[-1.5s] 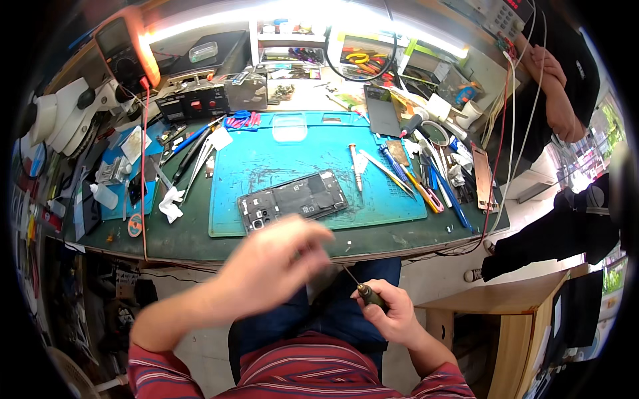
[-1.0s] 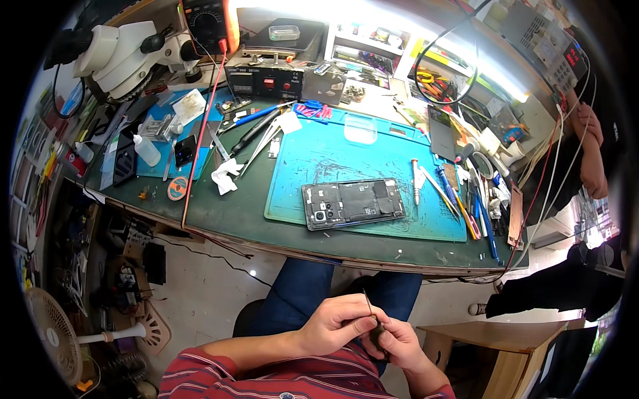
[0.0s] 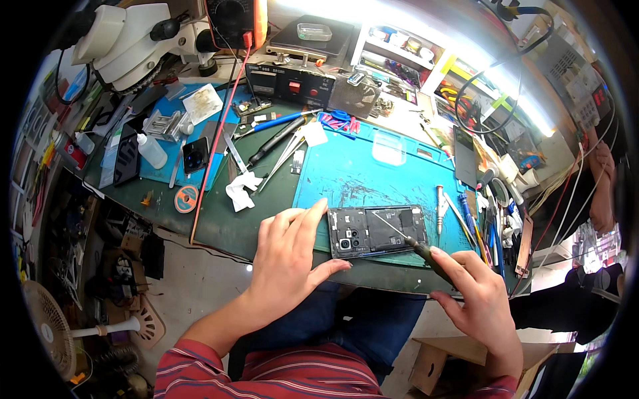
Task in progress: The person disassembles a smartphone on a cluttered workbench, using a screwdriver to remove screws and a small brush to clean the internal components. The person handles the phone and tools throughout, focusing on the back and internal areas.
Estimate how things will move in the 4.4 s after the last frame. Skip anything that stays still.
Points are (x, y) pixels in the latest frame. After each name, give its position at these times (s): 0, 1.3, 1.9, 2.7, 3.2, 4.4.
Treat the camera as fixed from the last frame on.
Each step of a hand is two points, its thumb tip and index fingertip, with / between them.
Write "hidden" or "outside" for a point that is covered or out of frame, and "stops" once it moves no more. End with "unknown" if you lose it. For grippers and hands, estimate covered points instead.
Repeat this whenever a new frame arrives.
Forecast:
green-handled electric screwdriver tool: (426, 255) (388, 240) (389, 264) (384, 269) (383, 261) (389, 293)
left hand: (343, 266)/(324, 201) (335, 266)/(329, 234) (330, 259)/(328, 245) (330, 259)/(327, 248) (328, 258)/(327, 248) (317, 256)/(324, 234)
right hand: (443, 291)/(434, 250) (433, 276)/(397, 233) (425, 303)/(395, 260) (417, 308)/(392, 266) (413, 300)/(388, 259) (417, 329)/(393, 291)

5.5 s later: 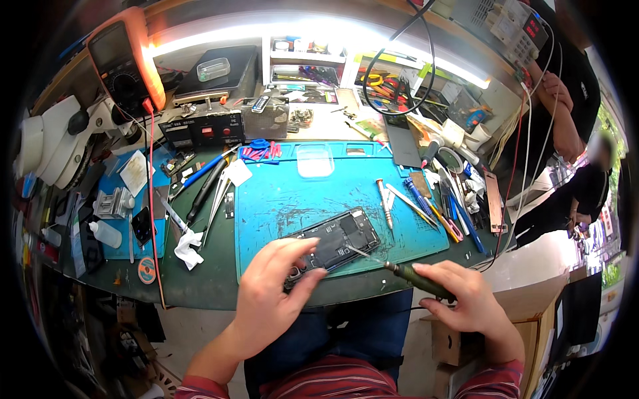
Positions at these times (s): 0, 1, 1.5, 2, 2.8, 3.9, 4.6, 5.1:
black smartphone with its back removed: (327, 246) (321, 250) (320, 249) (321, 251) (322, 252) (322, 254) (317, 251) (299, 251)
green-handled electric screwdriver tool: (410, 274) (414, 215) (410, 200) (403, 195) (381, 211) (380, 206) (414, 237) (409, 252)
left hand: (320, 273)/(314, 249) (339, 281)/(346, 239) (341, 281)/(346, 239) (343, 279)/(344, 238) (349, 269)/(339, 243) (345, 271)/(337, 243) (330, 278)/(345, 228) (312, 288)/(338, 251)
right hand: (425, 304)/(415, 266) (451, 223)/(420, 206) (443, 200)/(416, 192) (433, 190)/(406, 184) (414, 210)/(383, 200) (416, 205)/(386, 192) (436, 256)/(422, 228) (436, 262)/(415, 246)

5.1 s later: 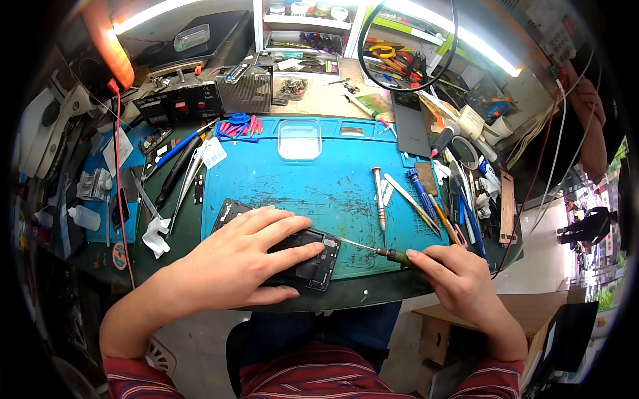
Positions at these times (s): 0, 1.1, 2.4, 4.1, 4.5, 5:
green-handled electric screwdriver tool: (403, 258) (399, 261) (380, 321) (357, 342) (359, 344) (360, 363)
left hand: (286, 288)/(319, 250) (304, 289)/(336, 241) (365, 326)/(374, 312) (340, 330)/(354, 323) (350, 344)/(351, 333) (351, 366)/(354, 359)
right hand: (433, 273)/(411, 254) (428, 276)/(404, 257) (369, 333)/(358, 319) (355, 348)/(339, 343) (346, 349)/(347, 333) (351, 372)/(348, 360)

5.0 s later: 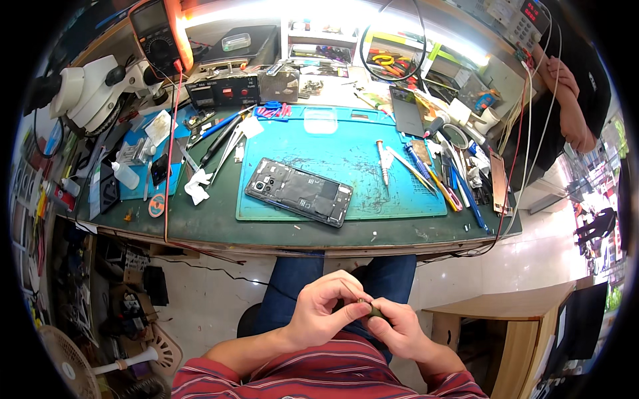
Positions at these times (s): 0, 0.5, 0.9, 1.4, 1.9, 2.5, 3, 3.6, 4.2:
green-handled electric screwdriver tool: (372, 311) (378, 314) (415, 223) (403, 209) (402, 211) stops
left hand: (364, 311)/(367, 302) (373, 319)/(379, 287) (344, 246)/(339, 205) (344, 243)/(342, 204) (343, 244)/(341, 205) (344, 240)/(344, 195) (342, 238)/(348, 198) (340, 237)/(345, 194) (338, 236)/(344, 193)
right hand: (364, 323)/(361, 315) (374, 329)/(365, 310) (430, 244)/(420, 208) (434, 219)/(408, 196) (433, 220)/(408, 200) (433, 220)/(407, 201) (434, 220)/(404, 199) stops

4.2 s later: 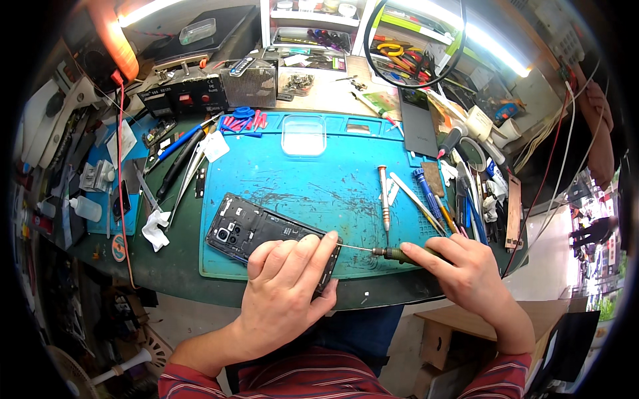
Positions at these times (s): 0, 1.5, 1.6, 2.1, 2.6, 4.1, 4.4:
green-handled electric screwdriver tool: (398, 255) (427, 276) (427, 279) (260, 354) (62, 223) hidden hidden
metal tweezers with a yellow band: (416, 202) (416, 202) (416, 202) (416, 202) (416, 202) (384, 281) (382, 279)
left hand: (324, 284)/(333, 239) (315, 234)/(314, 230) (307, 229)/(306, 227) (255, 358)/(257, 325) (65, 230)/(57, 220) (323, 298)/(330, 254) (323, 299)/(329, 254)
right hand: (438, 267)/(404, 246) (442, 297)/(440, 270) (441, 300)/(441, 273) (274, 373)/(259, 350) (301, 361)/(287, 341) (363, 275)/(359, 263) (362, 273)/(356, 262)

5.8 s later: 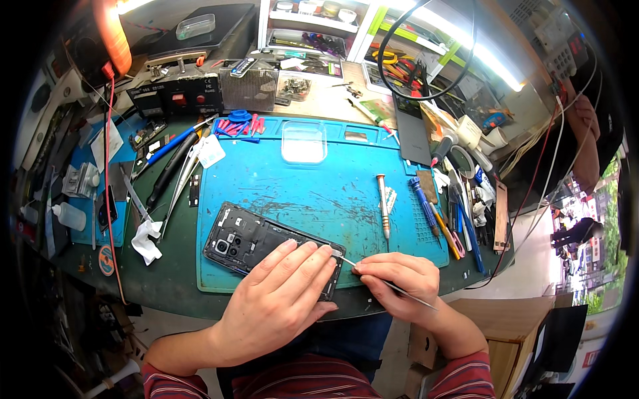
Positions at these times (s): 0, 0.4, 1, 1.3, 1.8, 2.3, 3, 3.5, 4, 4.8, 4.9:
metal tweezers with a yellow band: (385, 282) (389, 280) (389, 281) (388, 281) (382, 280) (384, 280) (383, 281) (373, 274) (395, 259) (374, 263) (374, 261)
right hand: (360, 276)/(359, 268) (361, 276)/(360, 267) (360, 275)/(359, 265) (361, 273)/(360, 264) (358, 273)/(357, 263) (357, 273)/(355, 261) (356, 273)/(356, 263) (352, 272)/(353, 259) (377, 251)/(384, 239) (351, 267)/(348, 253) (352, 267)/(349, 253)

